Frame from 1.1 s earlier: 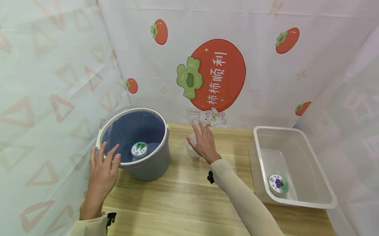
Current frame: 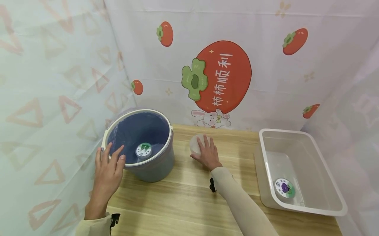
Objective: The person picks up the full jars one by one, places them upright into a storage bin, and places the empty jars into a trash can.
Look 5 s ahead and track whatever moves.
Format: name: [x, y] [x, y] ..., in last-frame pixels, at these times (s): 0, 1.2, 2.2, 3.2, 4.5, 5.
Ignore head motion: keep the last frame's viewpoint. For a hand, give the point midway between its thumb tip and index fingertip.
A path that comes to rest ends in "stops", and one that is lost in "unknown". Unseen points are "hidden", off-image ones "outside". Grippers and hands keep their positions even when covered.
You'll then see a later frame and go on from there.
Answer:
empty translucent plastic jar: [199, 146] [203, 145] [198, 129] [183, 120] [144, 135] [145, 155]
right hand: [194, 147] [200, 145] [195, 129] [179, 117] [141, 134] [138, 135]

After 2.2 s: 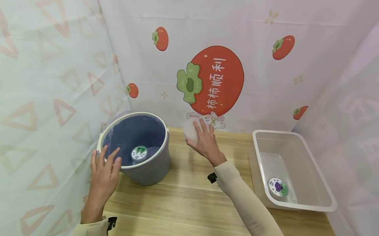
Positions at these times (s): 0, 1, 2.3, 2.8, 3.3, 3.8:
empty translucent plastic jar: [194, 130] [179, 120] [142, 135] [143, 154] stops
right hand: [190, 131] [175, 119] [138, 136] [134, 137] [140, 135] [143, 134]

